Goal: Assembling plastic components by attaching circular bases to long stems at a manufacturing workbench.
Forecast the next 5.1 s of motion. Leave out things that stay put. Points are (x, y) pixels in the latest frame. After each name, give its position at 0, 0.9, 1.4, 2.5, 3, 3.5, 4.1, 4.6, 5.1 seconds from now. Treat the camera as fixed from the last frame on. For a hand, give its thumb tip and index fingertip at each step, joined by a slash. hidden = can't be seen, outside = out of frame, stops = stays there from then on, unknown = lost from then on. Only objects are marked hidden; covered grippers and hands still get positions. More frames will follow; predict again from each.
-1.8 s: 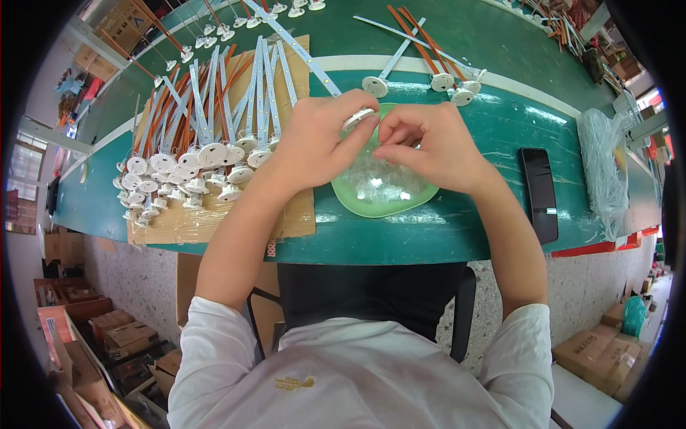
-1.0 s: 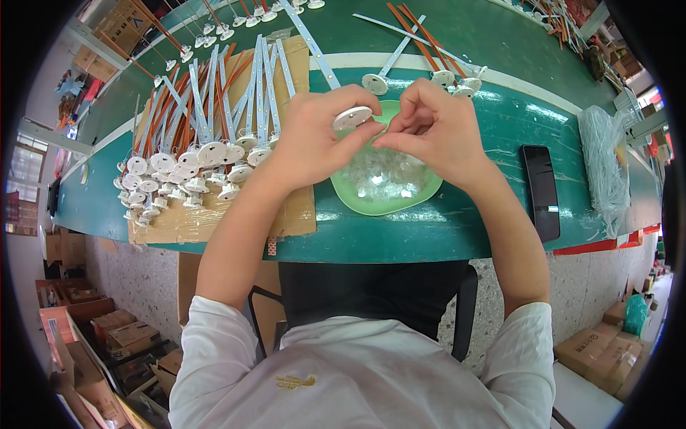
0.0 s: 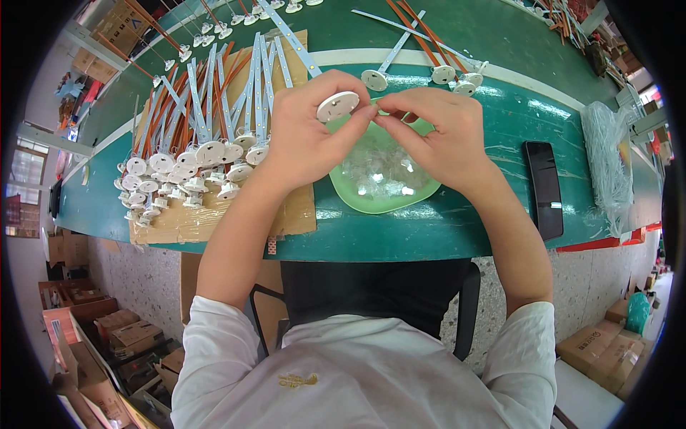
LED strip with round white base: (303, 56) (304, 58) (313, 63) (300, 90) (302, 77) (294, 77) (283, 55) (279, 82) (279, 82)
LED strip with round white base: hidden hidden hidden hidden hidden hidden hidden (433, 34) (464, 52)
left hand: (371, 110)/(366, 101) (371, 111)/(366, 101) (372, 124)/(383, 67) (381, 129)/(386, 74) (376, 134)/(398, 77) (389, 118)/(392, 83) (352, 97)/(350, 84) (319, 87)/(318, 79) (332, 110)/(309, 114)
right hand: (386, 118)/(386, 105) (391, 117)/(387, 111) (388, 115)/(387, 110) (387, 118)/(386, 113) (387, 126)/(384, 116) (382, 140)/(383, 115) (445, 71)/(448, 62) (468, 90)/(453, 72) (459, 95)/(454, 72)

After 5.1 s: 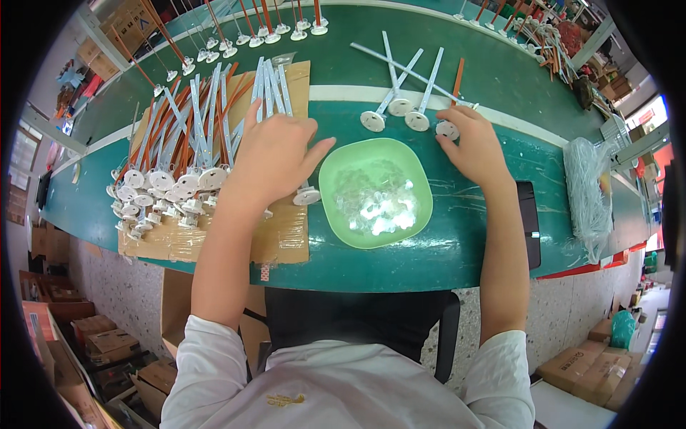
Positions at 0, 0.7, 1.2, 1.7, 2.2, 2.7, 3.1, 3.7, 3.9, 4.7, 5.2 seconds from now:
LED strip with round white base: (429, 88) (349, 69) (320, 89) (340, 94) (325, 108) (323, 105) (321, 104) (319, 105) (309, 102) (312, 98) (308, 95)
left hand: (329, 146)/(306, 147) (369, 173)/(387, 123) (376, 176)/(385, 139) (376, 168)/(380, 138) (375, 164)/(368, 152) (374, 162)/(368, 148) (370, 164)/(364, 144) (373, 162)/(374, 134) (366, 153)/(364, 130) (367, 153)/(359, 134) (364, 151)/(356, 132)
right hand: (447, 135)/(444, 114) (384, 163)/(383, 154) (378, 168)/(371, 155) (378, 157)/(379, 142) (369, 208)/(363, 187) (378, 174)/(380, 169) (381, 166)/(383, 155) (386, 154)/(382, 149) (378, 159)/(376, 150) (378, 164)/(384, 153) (381, 163)/(381, 156)

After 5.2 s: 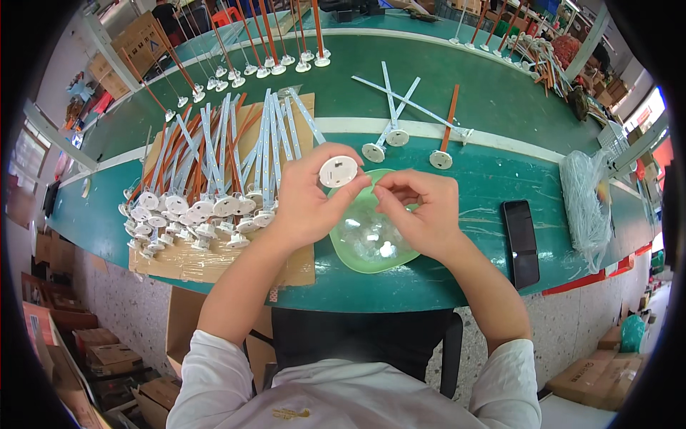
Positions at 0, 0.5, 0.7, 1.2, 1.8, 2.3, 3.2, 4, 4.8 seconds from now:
LED strip with round white base: (315, 131) (307, 143) (305, 141) (331, 136) (316, 118) (250, 89) (285, 128) stops
LED strip with round white base: (416, 106) (416, 106) (416, 106) (416, 106) (416, 106) (412, 106) (338, 124) (310, 111) (307, 128)
left hand: (366, 181)/(359, 164) (373, 189)/(379, 140) (373, 194)/(383, 147) (372, 203)/(387, 155) (373, 202)/(377, 150) (315, 150)/(310, 138) (381, 202)/(390, 168) (367, 183)/(375, 157) (364, 184)/(370, 161)
right hand: (382, 192)/(382, 185) (391, 187)/(393, 181) (388, 191)/(390, 185) (379, 195)/(382, 190) (383, 192)/(381, 182) (467, 139)/(467, 122) (387, 193)/(387, 176) (383, 195)/(391, 182) (374, 239)/(369, 230)

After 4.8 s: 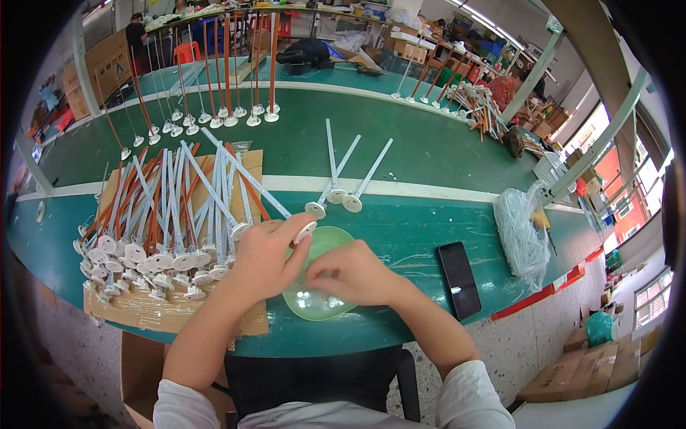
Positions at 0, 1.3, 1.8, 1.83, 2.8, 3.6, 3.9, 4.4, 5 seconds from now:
LED strip with round white base: (258, 186) (281, 207) (280, 207) (280, 207) (281, 203) (264, 179) (207, 174) (284, 183) (284, 183)
left hand: (311, 240)/(316, 219) (330, 253)/(332, 204) (329, 253)/(333, 207) (329, 254)/(334, 208) (326, 251)/(331, 207) (306, 236)/(311, 213) (274, 220)/(271, 213) (284, 227)/(270, 224) (296, 228)/(293, 211)
right hand: (321, 289)/(316, 282) (337, 248)/(340, 237) (338, 244)/(340, 239) (338, 244)/(340, 239) (335, 243)/(337, 237) (363, 203)/(364, 196) (357, 212)/(359, 194) (356, 210)/(360, 190) (349, 201)/(345, 191)

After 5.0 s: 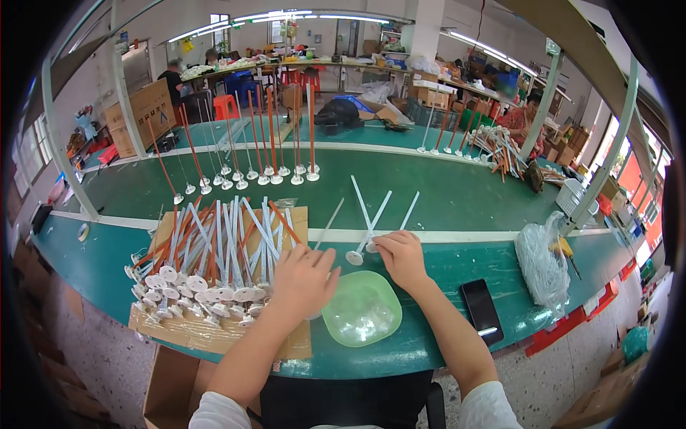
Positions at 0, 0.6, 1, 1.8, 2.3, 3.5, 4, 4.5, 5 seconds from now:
LED strip with round white base: (363, 211) (322, 210) (327, 234) (315, 231) (318, 228) (305, 229) (306, 229) (307, 233) (310, 250)
left hand: (337, 269)/(334, 256) (355, 294)/(367, 257) (355, 285)/(361, 262) (356, 282)/(355, 270) (361, 286)/(359, 274) (359, 274)/(354, 263) (359, 268)/(352, 258) (359, 273)/(352, 257) (353, 284)/(360, 240)
right hand: (381, 247)/(377, 239) (364, 290)/(358, 282) (360, 281)/(360, 272) (360, 315)/(355, 310) (365, 301)/(359, 293) (368, 281)/(368, 274) (373, 275)/(370, 274) (372, 276)/(372, 274) (367, 280)/(366, 276)

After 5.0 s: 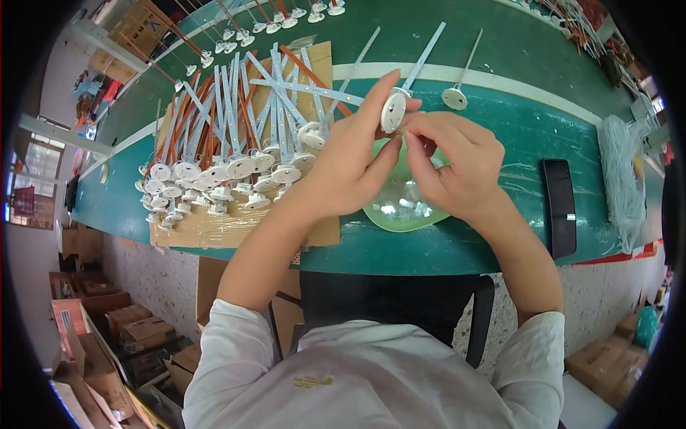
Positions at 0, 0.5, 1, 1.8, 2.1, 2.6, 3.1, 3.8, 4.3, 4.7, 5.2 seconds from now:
LED strip with round white base: (327, 93) (336, 98) (334, 95) (348, 68) (340, 77) (323, 69) (328, 81) (329, 70) (257, 90) (252, 102) hidden
left hand: (395, 139)/(402, 72) (405, 157)/(402, 78) (333, 101)/(399, 69) (369, 137)/(393, 81) (397, 147)/(388, 82) (402, 135)/(386, 78) (393, 126)/(389, 83) (401, 129)/(400, 82) (352, 120)/(343, 108) (354, 123)/(331, 127) (350, 123)/(335, 123)
right hand: (416, 134)/(414, 126) (415, 130)/(413, 119) (418, 129)/(415, 122) (404, 147)/(402, 135) (398, 146)/(398, 132) (393, 142)/(394, 125) (402, 139)/(398, 126) (409, 138)/(402, 124) (464, 90)/(467, 74) (460, 97)/(462, 88) (452, 106)/(454, 98)

